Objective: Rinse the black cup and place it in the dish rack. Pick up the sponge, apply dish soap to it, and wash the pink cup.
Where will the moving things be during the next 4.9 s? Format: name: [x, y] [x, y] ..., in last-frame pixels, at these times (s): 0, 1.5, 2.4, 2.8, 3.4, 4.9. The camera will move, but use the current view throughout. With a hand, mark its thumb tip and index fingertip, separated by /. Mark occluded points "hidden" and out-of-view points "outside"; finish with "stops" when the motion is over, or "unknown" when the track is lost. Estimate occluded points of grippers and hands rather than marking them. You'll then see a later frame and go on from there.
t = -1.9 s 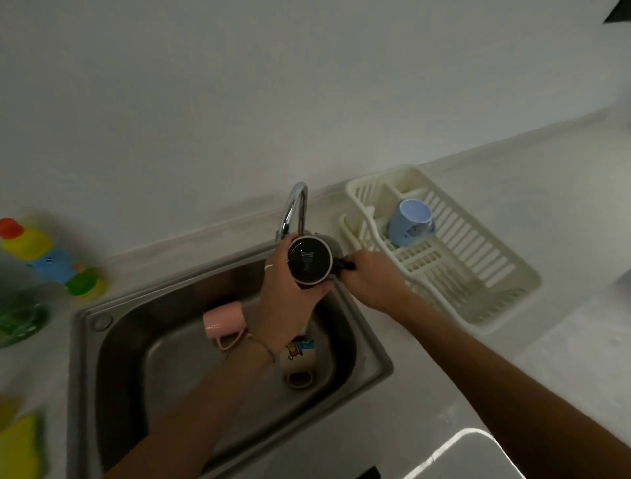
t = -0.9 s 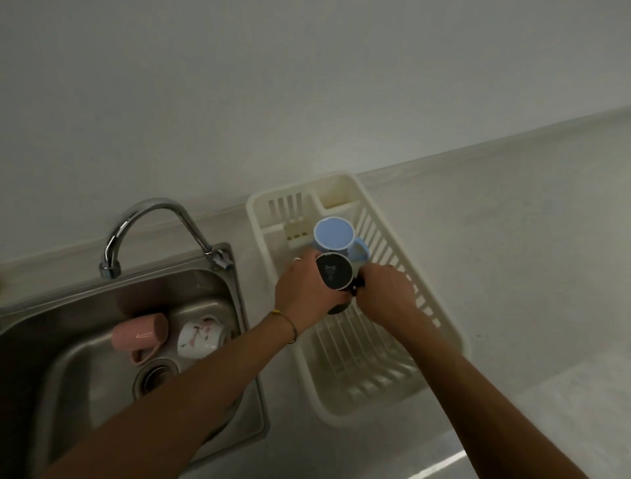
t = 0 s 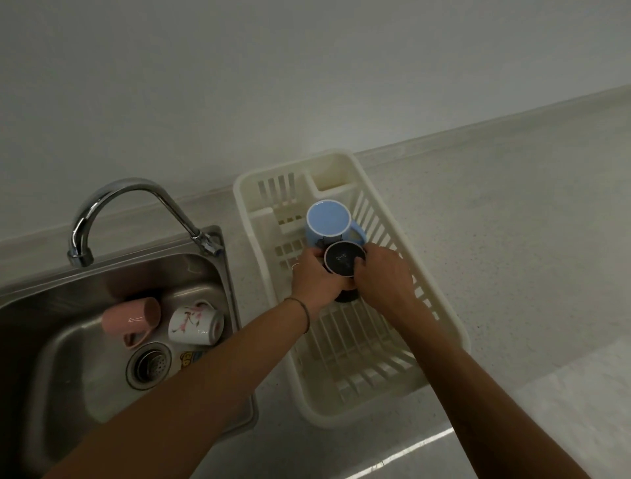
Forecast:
black mug: [344, 268] [308, 282] stops
left hand: [364, 280]/[333, 254] outside outside outside outside outside
right hand: [360, 253]/[365, 254] [22, 331]/[41, 312] outside outside outside outside

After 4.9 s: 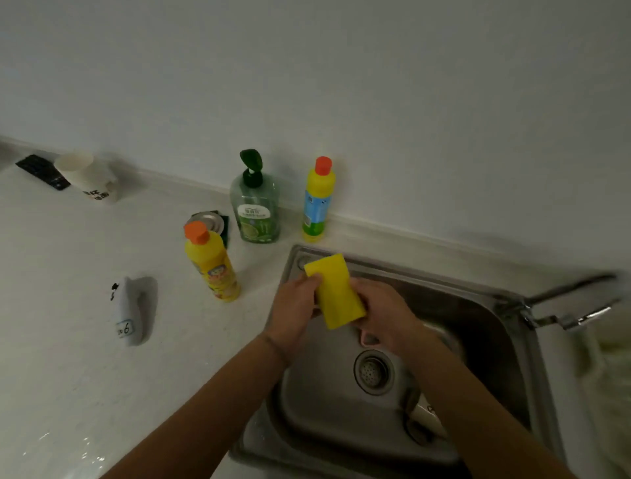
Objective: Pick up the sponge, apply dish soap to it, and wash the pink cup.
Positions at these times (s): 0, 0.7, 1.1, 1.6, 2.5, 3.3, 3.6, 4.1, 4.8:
yellow sponge: [335, 290] [425, 327] [429, 338] [446, 345] [470, 389] hidden hidden [397, 401] [404, 400]
pink mug: [369, 338] [369, 338] [385, 321] [407, 334] [430, 406] [393, 363] [396, 364] [393, 364] [401, 359]
left hand: [316, 275]/[321, 269] [362, 326]/[363, 322] [368, 321]/[367, 320] [390, 342]/[393, 341] [425, 374]/[415, 373] [389, 348]/[376, 333] [394, 360]/[375, 325] [392, 360]/[372, 325] [395, 348]/[381, 315]
right hand: [352, 284]/[343, 291] [428, 324]/[407, 324] [435, 335]/[416, 337] [427, 342]/[420, 336] [444, 392]/[419, 365] [396, 402]/[391, 364] [382, 394]/[371, 354] [383, 397]/[368, 369] [374, 386]/[370, 354]

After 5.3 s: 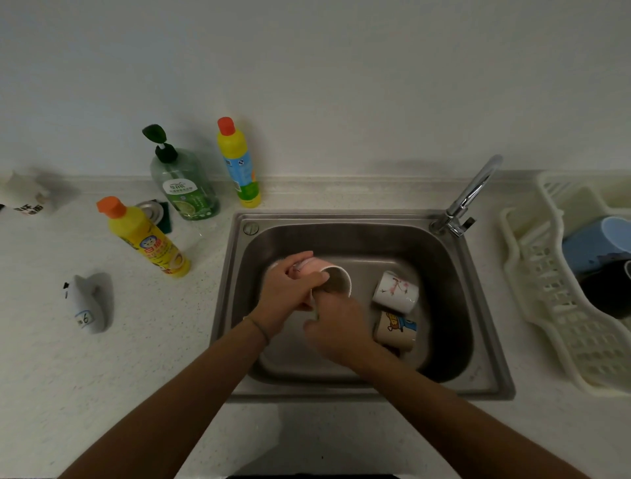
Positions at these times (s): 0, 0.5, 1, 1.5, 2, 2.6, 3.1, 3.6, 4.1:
pink mug: [322, 278] [322, 287] [316, 279] [306, 281] [320, 273] [324, 273] [322, 279] [318, 282] [326, 274]
left hand: [323, 274]/[314, 253] [328, 273]/[322, 258] [318, 278]/[300, 261] [306, 276]/[292, 259] [324, 275]/[306, 252] [326, 273]/[309, 253] [324, 276]/[308, 256] [322, 276]/[308, 256] [327, 265]/[315, 248]
right hand: [314, 313]/[309, 286] [324, 316]/[315, 295] [295, 306]/[296, 291] [308, 312]/[290, 293] [311, 303]/[308, 295] [316, 305]/[309, 286] [322, 315]/[313, 287] [325, 316]/[311, 287] [316, 301]/[308, 286]

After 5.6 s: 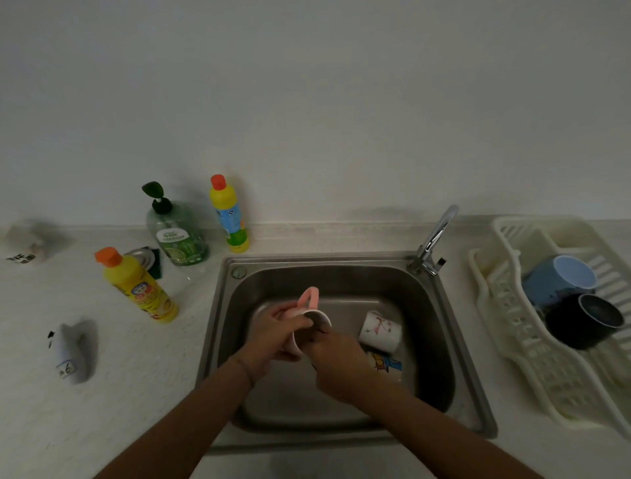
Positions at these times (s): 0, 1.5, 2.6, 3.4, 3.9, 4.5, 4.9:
yellow sponge: hidden hidden hidden [306, 366] [301, 354] stops
left hand: [313, 318]/[304, 301] [310, 314]/[299, 296] [302, 320]/[286, 302] [310, 331]/[301, 308] [308, 330]/[294, 315] [304, 329]/[296, 308] [307, 329]/[301, 310]
right hand: [313, 356]/[300, 335] [304, 342]/[297, 326] [308, 354]/[295, 337] [305, 366]/[294, 355] [299, 359]/[295, 350] [302, 362]/[297, 344] [295, 358]/[292, 341]

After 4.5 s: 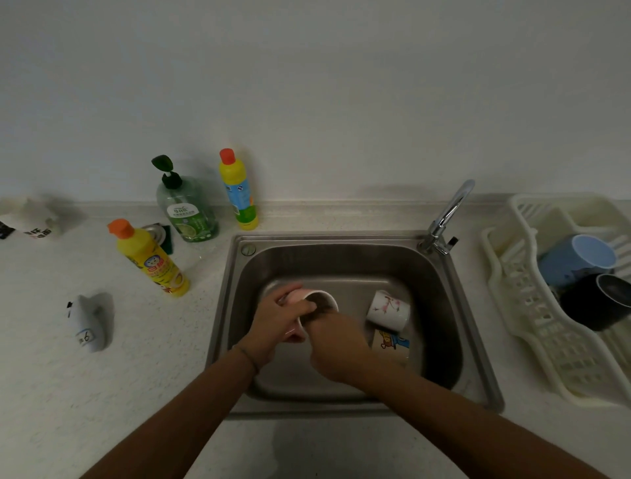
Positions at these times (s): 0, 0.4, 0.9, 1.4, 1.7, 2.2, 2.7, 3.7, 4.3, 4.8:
yellow sponge: [307, 326] [306, 326] [317, 316] [311, 328] [308, 335] [302, 347] [299, 327] hidden hidden hidden
pink mug: [311, 307] [314, 306] [319, 293] [307, 305] [306, 308] [304, 318] [310, 298] [303, 311] [303, 316] [296, 308]
left hand: [313, 303]/[305, 283] [317, 303]/[310, 284] [310, 296]/[309, 290] [311, 302]/[293, 288] [311, 307]/[295, 286] [310, 311]/[299, 296] [314, 294]/[309, 282] [311, 307]/[308, 288] [309, 309]/[311, 296] [300, 304]/[288, 283]
right hand: [311, 334]/[306, 318] [304, 331]/[301, 315] [310, 312]/[310, 314] [307, 339]/[301, 322] [311, 344]/[299, 321] [308, 345]/[302, 328] [298, 324]/[294, 310] [303, 345]/[293, 318] [301, 336]/[297, 330] [302, 335]/[289, 320]

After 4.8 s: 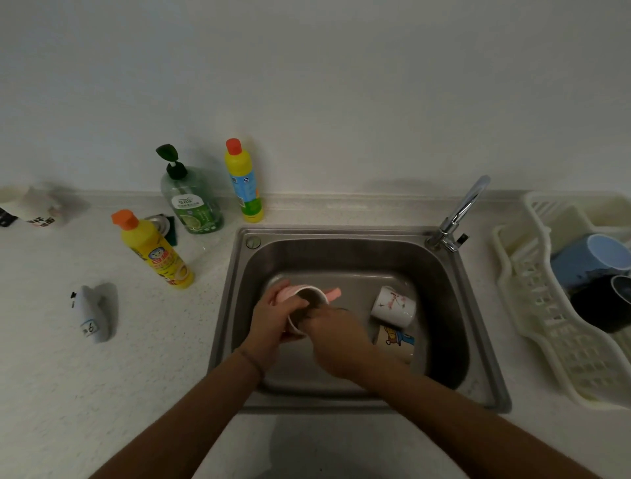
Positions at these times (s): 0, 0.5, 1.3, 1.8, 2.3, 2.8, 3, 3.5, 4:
yellow sponge: hidden [299, 321] [313, 344] [330, 328] [328, 282] [307, 286] [311, 276] [307, 277] [320, 262]
pink mug: [303, 303] [308, 300] [304, 304] [306, 328] [298, 314] [296, 278] [299, 285] [298, 263] [305, 274]
left hand: [307, 299]/[295, 278] [311, 296]/[302, 274] [308, 302]/[299, 278] [316, 352]/[322, 309] [313, 308]/[307, 290] [286, 262]/[308, 263] [295, 264]/[316, 265] [292, 245]/[311, 250] [302, 250]/[318, 256]
right hand: [308, 331]/[296, 315] [297, 321]/[292, 310] [308, 331]/[296, 316] [315, 345]/[307, 329] [326, 281]/[313, 270] [303, 319]/[308, 272] [304, 297]/[313, 252] [302, 306]/[312, 258] [318, 280]/[334, 239]

